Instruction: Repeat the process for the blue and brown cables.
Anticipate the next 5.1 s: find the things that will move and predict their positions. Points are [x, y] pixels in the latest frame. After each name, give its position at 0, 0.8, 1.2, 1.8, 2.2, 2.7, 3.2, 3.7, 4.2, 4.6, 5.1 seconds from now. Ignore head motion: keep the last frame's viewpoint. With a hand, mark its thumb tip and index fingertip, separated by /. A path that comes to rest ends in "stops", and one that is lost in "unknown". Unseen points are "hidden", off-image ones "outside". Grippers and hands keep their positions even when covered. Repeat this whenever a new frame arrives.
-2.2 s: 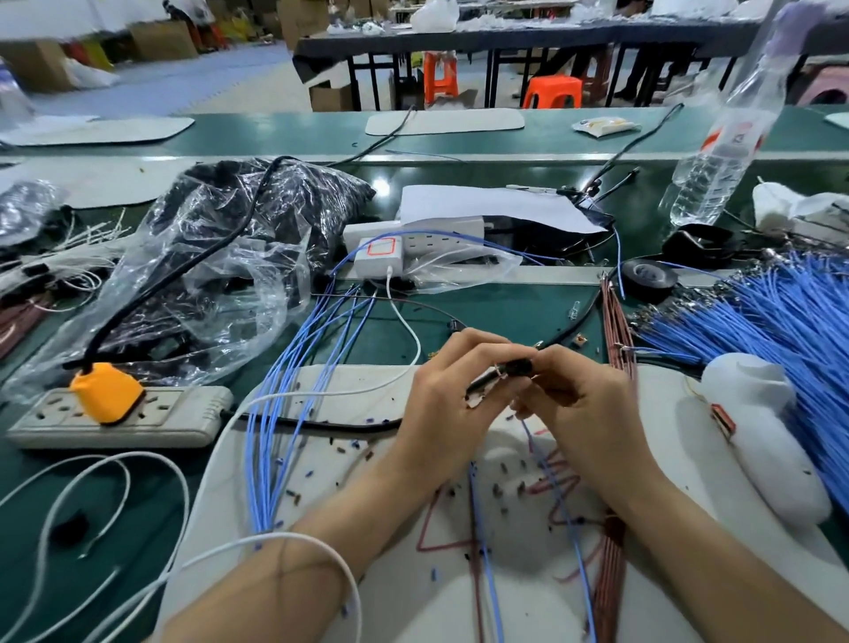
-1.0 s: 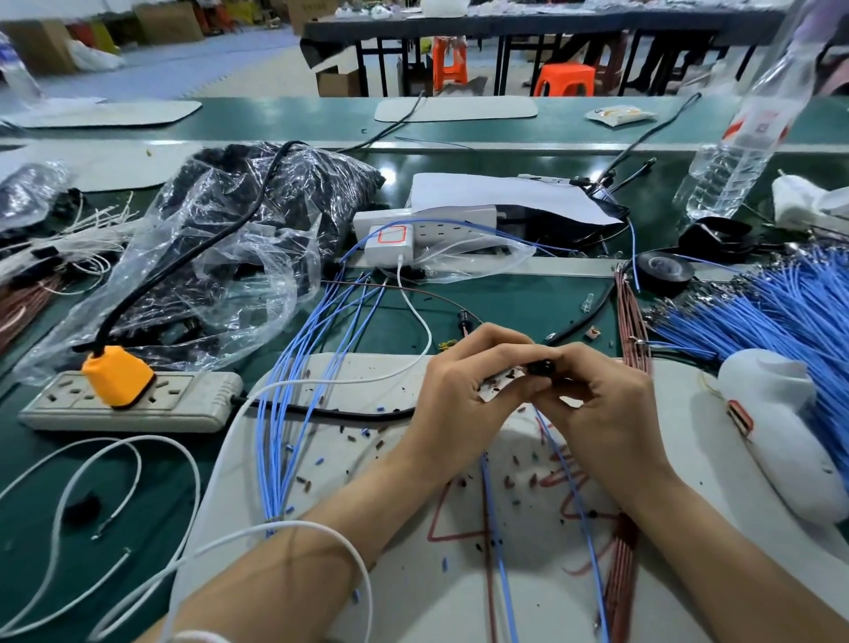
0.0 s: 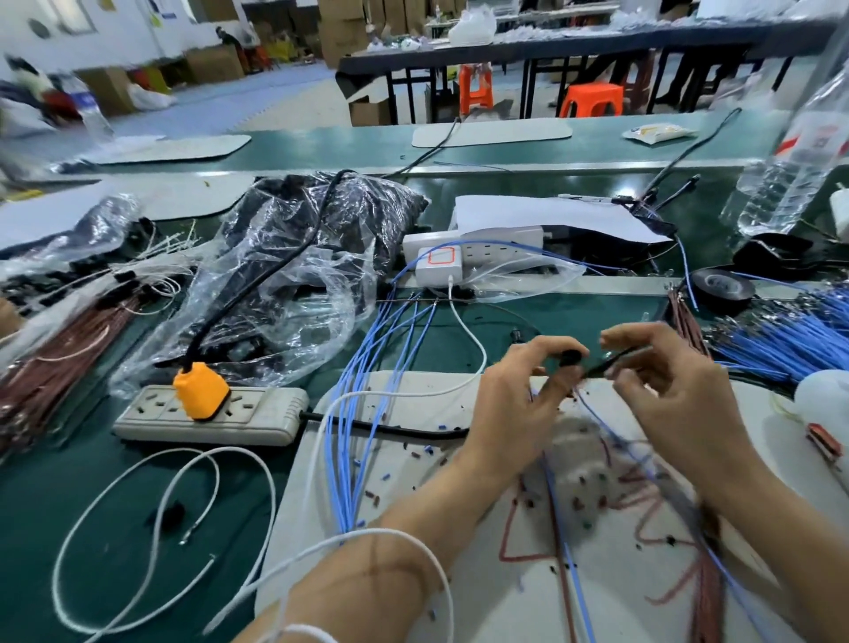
black socket with blue and brown leads: [569, 358] [547, 345] [545, 343] [553, 349] [581, 376] [591, 379] [596, 379] [604, 388] [606, 395] stops
small clear bulb: hidden hidden hidden [550, 305] [606, 359] [626, 354] [612, 366] hidden hidden hidden hidden
left hand: [570, 369]/[578, 351] [555, 352]/[564, 338] [552, 349]/[561, 333] [561, 359]/[567, 343] [584, 385]/[595, 363] [591, 388]/[599, 364] [598, 389]/[603, 369] [602, 398]/[603, 386] [604, 400]/[608, 398] [601, 406]/[607, 407] [596, 396]/[607, 395]
right hand: [610, 373]/[594, 344] [522, 265]/[520, 265] [478, 286]/[471, 283] [551, 314]/[546, 302] [613, 367]/[614, 351] [640, 359]/[640, 343] [613, 373]/[611, 360] [613, 379]/[614, 373] [622, 392]/[620, 394] [617, 399]/[612, 399] [620, 394]/[628, 406]

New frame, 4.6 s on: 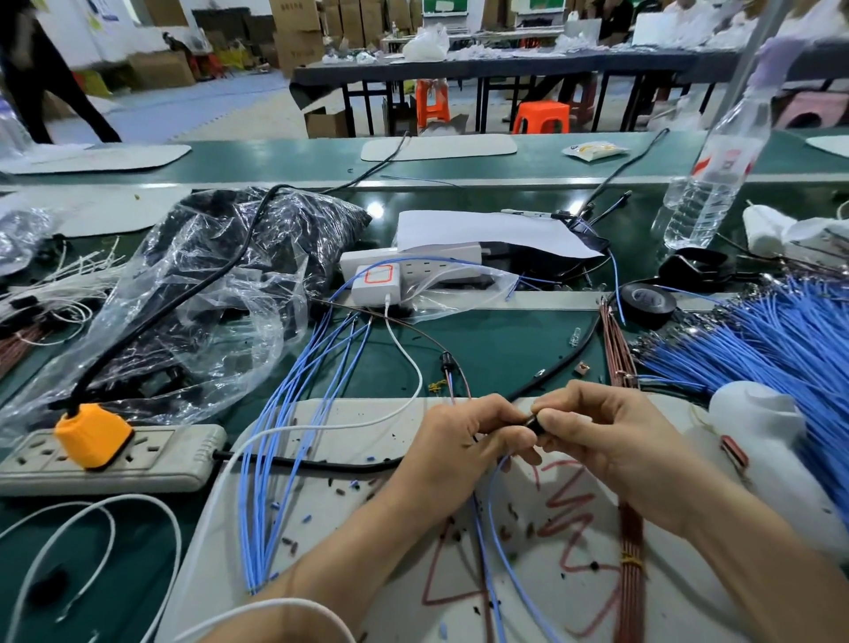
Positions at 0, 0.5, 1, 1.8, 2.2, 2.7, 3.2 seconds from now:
black socket with blue and brown leads: [533, 426] [532, 424] [532, 440] [618, 315] [440, 379] stops
left hand: [530, 430]/[536, 430] [524, 420]/[535, 418] [522, 430]/[526, 432] [494, 485]/[545, 455] [435, 466]/[442, 464] [304, 403]/[305, 396] [348, 429]/[341, 427]
right hand: [541, 424]/[537, 423] [545, 418]/[553, 430] [539, 429]/[549, 437] [628, 310]/[618, 304] [417, 392]/[420, 359] [439, 396]/[425, 382] [411, 414]/[408, 413]

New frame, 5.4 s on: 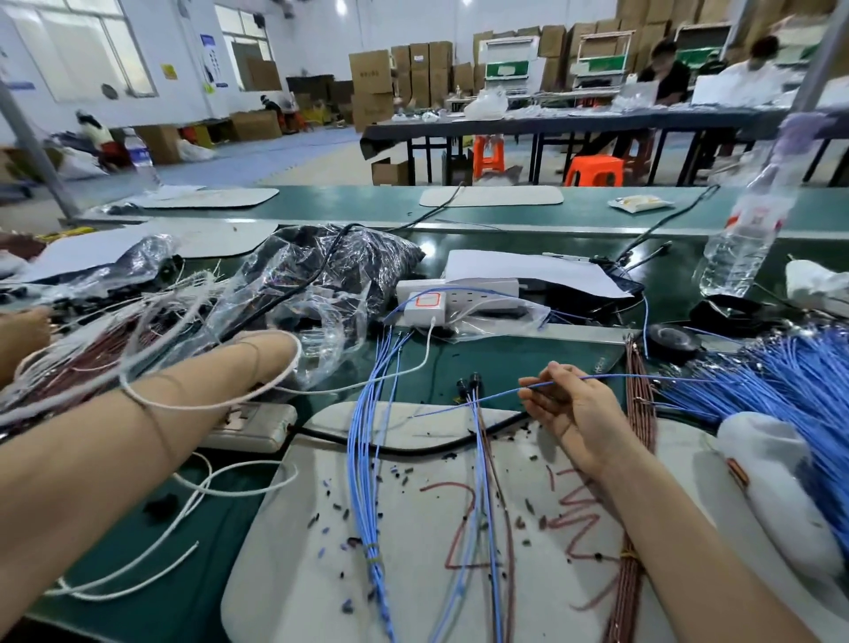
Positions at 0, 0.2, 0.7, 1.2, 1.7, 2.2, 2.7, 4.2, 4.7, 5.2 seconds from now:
small black socket: hidden hidden [487, 359] [506, 380] [538, 396] [540, 402] [542, 401] [561, 421] [572, 434] [569, 439]
single blue wire: [590, 377] [587, 379] [642, 342] [634, 371] [643, 424] [648, 459] [651, 473] [673, 443] [674, 448] [672, 453]
right hand: [546, 363]/[543, 375] [527, 377]/[550, 381] [580, 369]/[576, 358] [608, 371]/[592, 359] [544, 396]/[554, 394] [547, 403]/[544, 405] [559, 403]/[549, 410] [564, 385]/[545, 407] [556, 391]/[558, 417] [570, 376]/[564, 424]

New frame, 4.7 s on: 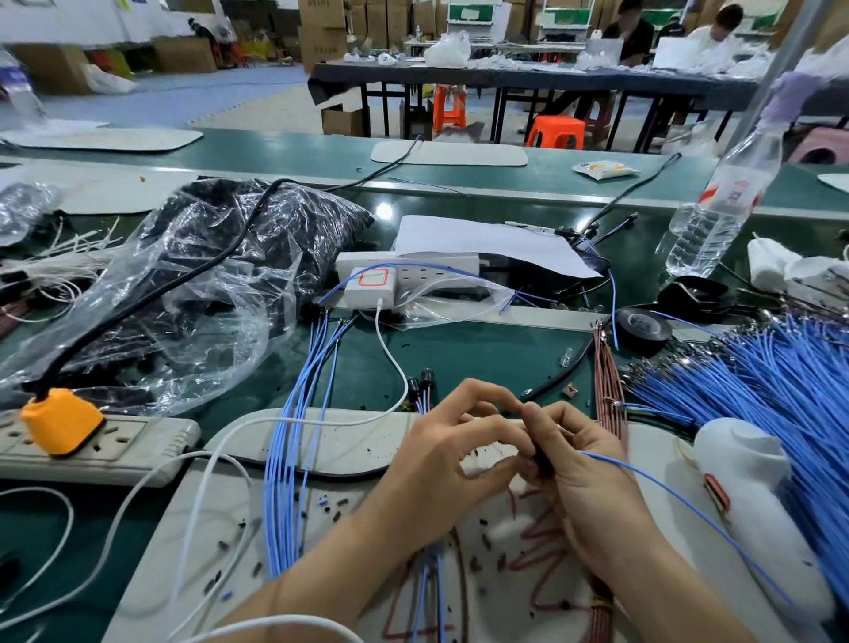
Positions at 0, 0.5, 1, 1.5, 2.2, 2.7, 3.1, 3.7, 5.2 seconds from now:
small black socket: [540, 459] [537, 467] [473, 396] [483, 409] [495, 421] [498, 423] [504, 426] [504, 422] [522, 414]
single blue wire: [663, 485] [661, 492] [672, 388] [642, 453] [648, 464] [658, 453] [663, 453] [613, 480] [380, 386]
left hand: [520, 454]/[531, 439] [543, 474]/[530, 448] [477, 406]/[489, 383] [488, 415]/[483, 396] [493, 427]/[499, 406] [500, 426]/[500, 405] [503, 429]/[508, 407] [505, 424]/[512, 392] [503, 415]/[505, 402]
right hand: [523, 409]/[524, 437] [543, 398]/[530, 439] [623, 370]/[623, 361] [566, 414]/[551, 399] [567, 419]/[551, 402] [584, 410]/[575, 398] [579, 407]/[569, 397] [514, 422]/[508, 412] [514, 435]/[530, 404]

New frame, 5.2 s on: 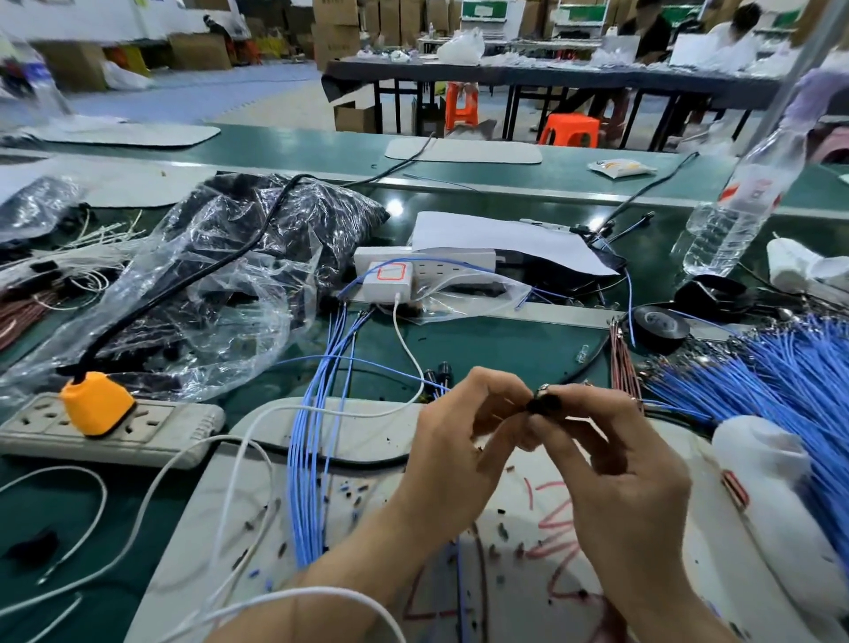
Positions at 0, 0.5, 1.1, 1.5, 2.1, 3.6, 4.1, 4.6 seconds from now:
small black socket: [544, 404] [542, 414] [545, 423] [545, 425] [526, 406] [448, 347] [382, 321] [485, 382]
single blue wire: [405, 375] [410, 362] [411, 365] [410, 366] [415, 367] [371, 353] [325, 332] [397, 354]
single brown wire: hidden hidden hidden hidden hidden [490, 410] [506, 388] [616, 347]
bundle of brown wires: [624, 365] [624, 365] [624, 365] [624, 365] [624, 365] [585, 525] [586, 523] [640, 456]
left hand: [523, 406]/[528, 393] [519, 403]/[524, 397] [529, 416]/[526, 408] [533, 417]/[528, 409] [536, 418]/[533, 392] [457, 355]/[468, 346] [387, 326]/[392, 324] [486, 389]/[500, 374]
right hand: [536, 424]/[553, 394] [523, 425]/[544, 403] [520, 430]/[552, 418] [527, 432]/[551, 417] [553, 399]/[559, 404] [499, 455]/[505, 465] [523, 435]/[519, 457] [601, 383]/[579, 387]

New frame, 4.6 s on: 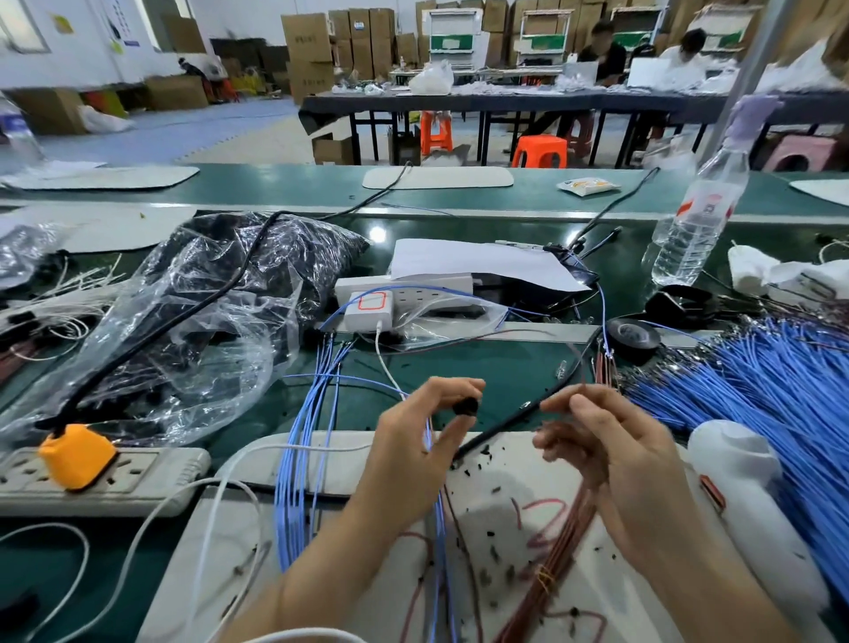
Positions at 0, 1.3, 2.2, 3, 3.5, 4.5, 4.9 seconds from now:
small black socket: [466, 406] [502, 439] [452, 395] [405, 379] [483, 414] [518, 439] [517, 440]
single blue wire: [378, 384] [384, 390] [363, 401] [315, 415] [333, 417] [347, 428] [351, 426]
single brown wire: [584, 365] [577, 364] [480, 460] [467, 528] [485, 516] [518, 531] [524, 533]
left hand: [467, 412]/[479, 397] [505, 444]/[507, 427] [486, 410]/[461, 393] [404, 371]/[410, 356] [495, 418]/[496, 403] [518, 442]/[516, 424] [519, 446]/[518, 423]
right hand: [573, 399]/[552, 405] [550, 412]/[528, 384] [473, 496]/[483, 504] [466, 542]/[487, 567] [469, 482]/[482, 465] [508, 450]/[506, 451] [512, 453]/[503, 443]

